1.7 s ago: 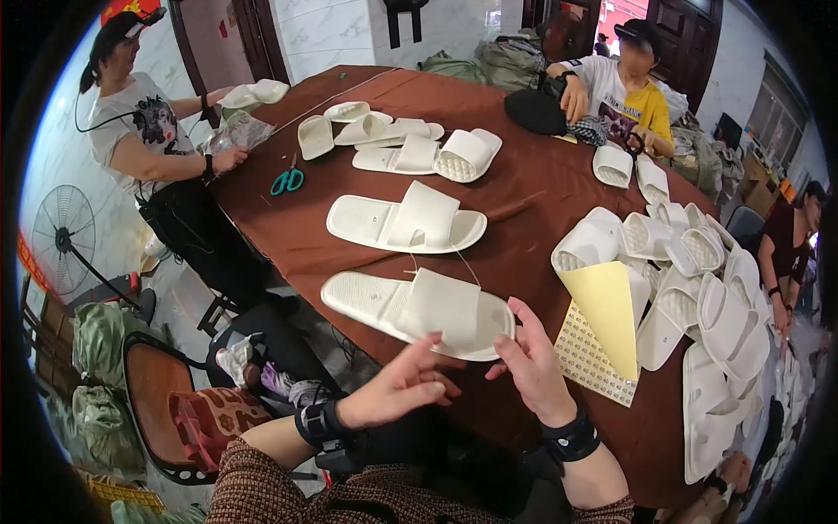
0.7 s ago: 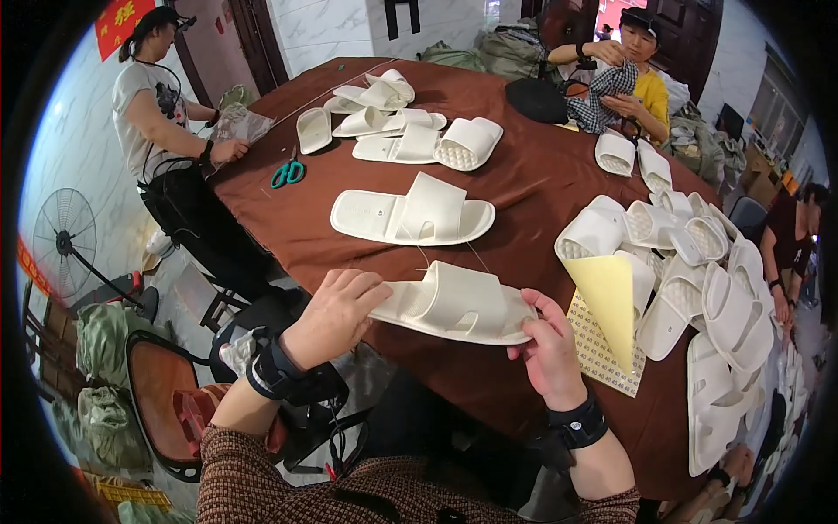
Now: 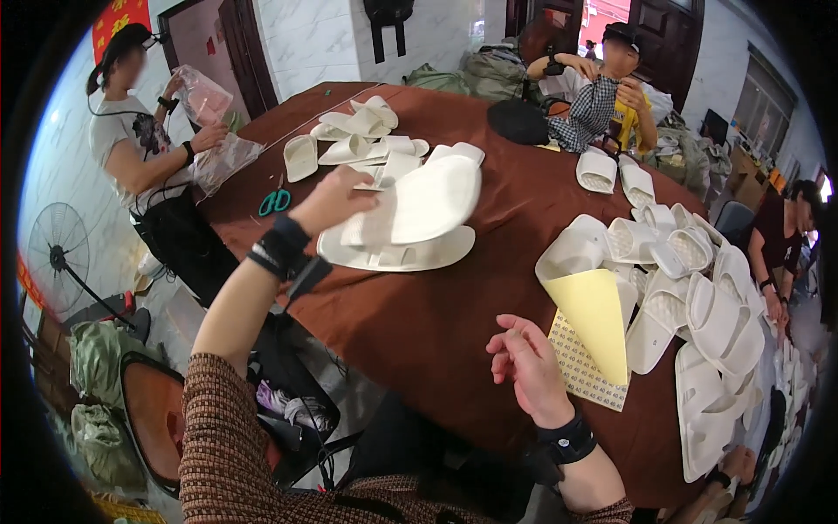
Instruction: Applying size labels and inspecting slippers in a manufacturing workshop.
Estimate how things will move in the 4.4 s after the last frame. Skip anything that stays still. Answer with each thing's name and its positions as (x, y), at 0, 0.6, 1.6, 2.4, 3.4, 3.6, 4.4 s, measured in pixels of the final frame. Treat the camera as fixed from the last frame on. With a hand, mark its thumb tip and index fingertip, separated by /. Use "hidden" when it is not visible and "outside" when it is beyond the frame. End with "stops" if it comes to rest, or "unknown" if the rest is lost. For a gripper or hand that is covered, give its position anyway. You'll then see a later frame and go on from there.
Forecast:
white slipper: (409, 207) (412, 190) (406, 173) (438, 202) (413, 283) stops
white slipper: (397, 250) (397, 250) (411, 238) (454, 261) (477, 326) stops
left hand: (368, 208)/(367, 189) (368, 208)/(375, 193) (400, 205)/(395, 190) (414, 213)/(427, 200) (415, 272)/(430, 267) (400, 308)/(415, 280) (416, 409)/(420, 371)
right hand: (508, 331)/(497, 321) (502, 333)/(489, 328) (487, 339)/(473, 333) (482, 324)/(492, 297) (501, 325)/(517, 297) (497, 325)/(506, 304) (500, 350)/(492, 338)

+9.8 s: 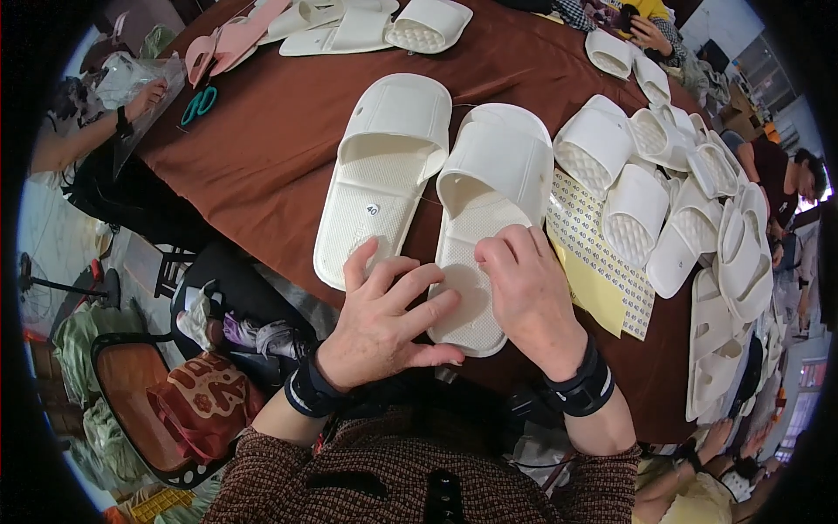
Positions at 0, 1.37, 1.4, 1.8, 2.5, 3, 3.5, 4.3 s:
right hand: (492, 269)/(487, 256) (491, 265)/(476, 250) (491, 266)/(476, 250) (499, 262)/(483, 246) (495, 266)/(479, 248) (503, 264)/(489, 250) (479, 258)/(465, 242) (473, 245)/(468, 230)

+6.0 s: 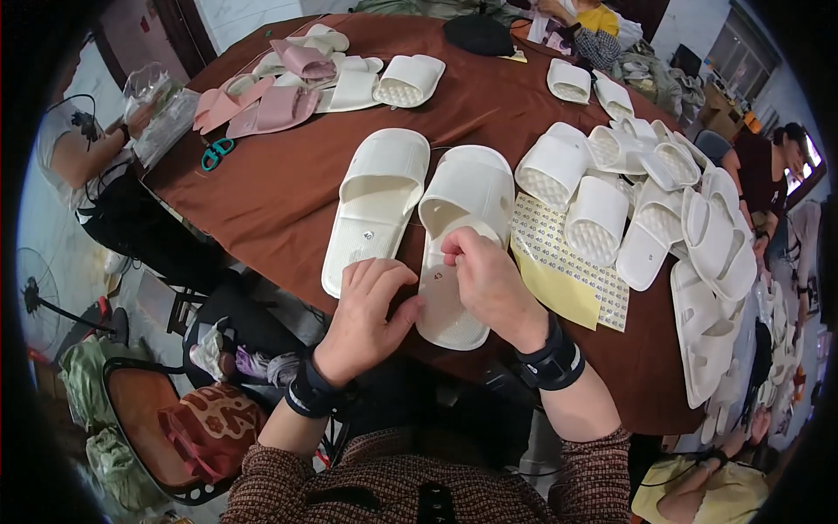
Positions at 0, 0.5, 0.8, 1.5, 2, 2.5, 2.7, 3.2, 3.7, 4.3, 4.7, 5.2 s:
dusty pink slipper: (272, 111) (272, 111) (272, 111) (272, 111) (272, 111) (272, 111) (272, 111) (268, 114) (297, 95) (277, 239) (279, 221) (299, 216)
dusty pink slipper: (302, 59) (302, 59) (302, 59) (302, 59) (302, 59) (302, 59) (302, 59) (302, 59) (293, 63) (291, 159) (297, 162) (304, 156)
left hand: (418, 305)/(414, 281) (451, 459)/(454, 439) outside outside outside outside outside (293, 109)/(284, 109) (286, 91)/(287, 97) (288, 232)/(294, 214) (286, 204)/(281, 173) (303, 171)/(306, 167)
right hand: (463, 257)/(451, 248) (467, 264)/(452, 256) (470, 252)/(451, 246) (469, 259)/(455, 253) (465, 265)/(452, 260) (468, 262)/(456, 258) (472, 256)/(462, 251) (458, 272)/(449, 269) (456, 284)/(444, 279) stops

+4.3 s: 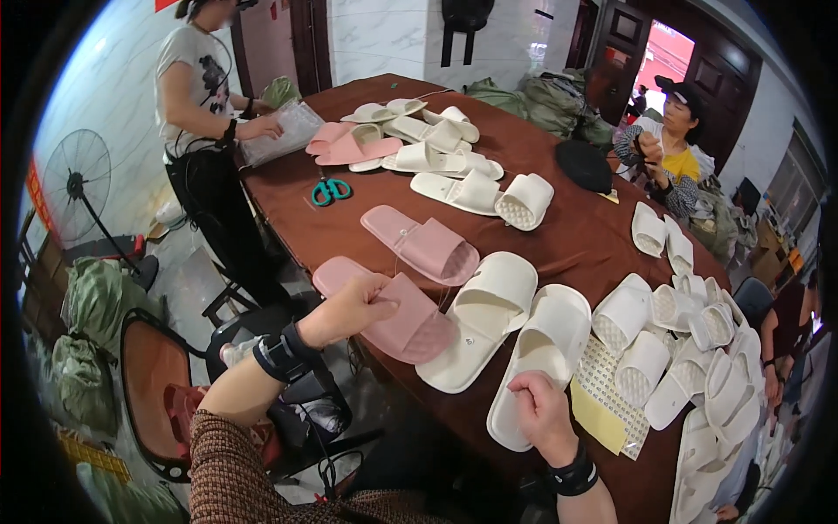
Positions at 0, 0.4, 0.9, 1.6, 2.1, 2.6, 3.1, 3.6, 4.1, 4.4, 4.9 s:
dusty pink slipper: (386, 310) (388, 293) (403, 293) (437, 340) (464, 372) (568, 413) (556, 449) (573, 439) (572, 448) (565, 411) (577, 449)
dusty pink slipper: (420, 245) (419, 246) (427, 243) (455, 266) (511, 301) (543, 347) (556, 390) (541, 387) (563, 387) (524, 396) (523, 392)
left hand: (396, 307)/(403, 292) (400, 280)/(399, 247) (420, 255)/(420, 249) (477, 345)/(484, 295) (544, 407)/(556, 337) (536, 424)/(558, 370) (520, 404)/(528, 400) (485, 452)/(506, 395) (482, 432)/(507, 407) (464, 389)/(481, 359) (468, 422)/(477, 392)
right hand: (522, 391)/(515, 386) (523, 391)/(517, 387) (522, 392)/(515, 387) (537, 376)/(542, 353) (553, 386)/(572, 340) (586, 393)/(609, 353) (601, 384)/(610, 359) (620, 360)/(607, 351) (614, 351)/(592, 340) (616, 344)/(602, 333) (628, 350)/(611, 336)

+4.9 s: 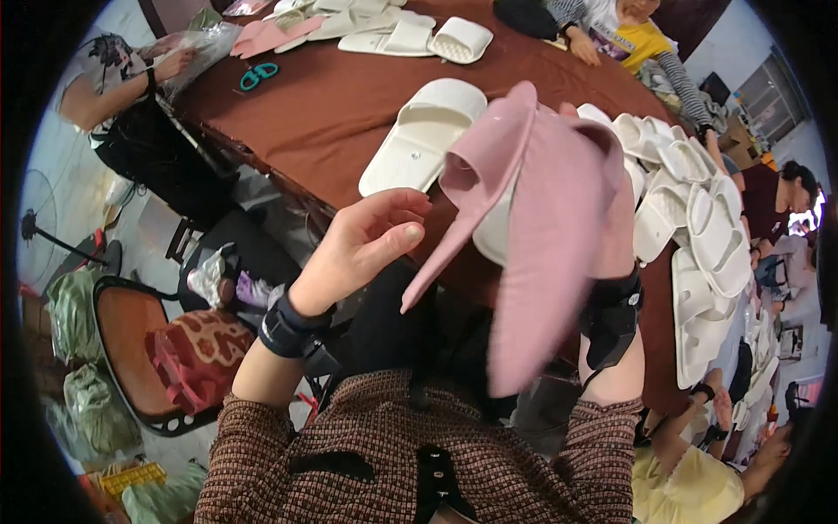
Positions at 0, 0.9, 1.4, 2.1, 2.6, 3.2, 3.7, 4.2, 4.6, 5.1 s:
dusty pink slipper: (553, 236) (420, 319) (443, 324) (445, 301) hidden hidden hidden hidden hidden hidden
dusty pink slipper: (474, 183) (334, 305) (375, 314) (415, 301) hidden hidden hidden hidden hidden (353, 246)
left hand: (419, 231)/(427, 204) (313, 319)/(311, 307) (369, 314)/(370, 308) (416, 263)/(417, 246) (376, 277)/(378, 267) (375, 319)/(375, 300) (386, 326)/(387, 307) (372, 336)/(368, 321) (392, 356)/(387, 338) (394, 330)/(391, 323)
right hand: (585, 133)/(560, 115) (420, 323)/(409, 314) (448, 334)/(438, 323) (476, 287)/(481, 277) (481, 309)/(482, 298) (457, 332)/(455, 326) (461, 331)/(456, 325) (460, 332)/(455, 329) (466, 333)/(460, 329) (473, 338)/(468, 335)

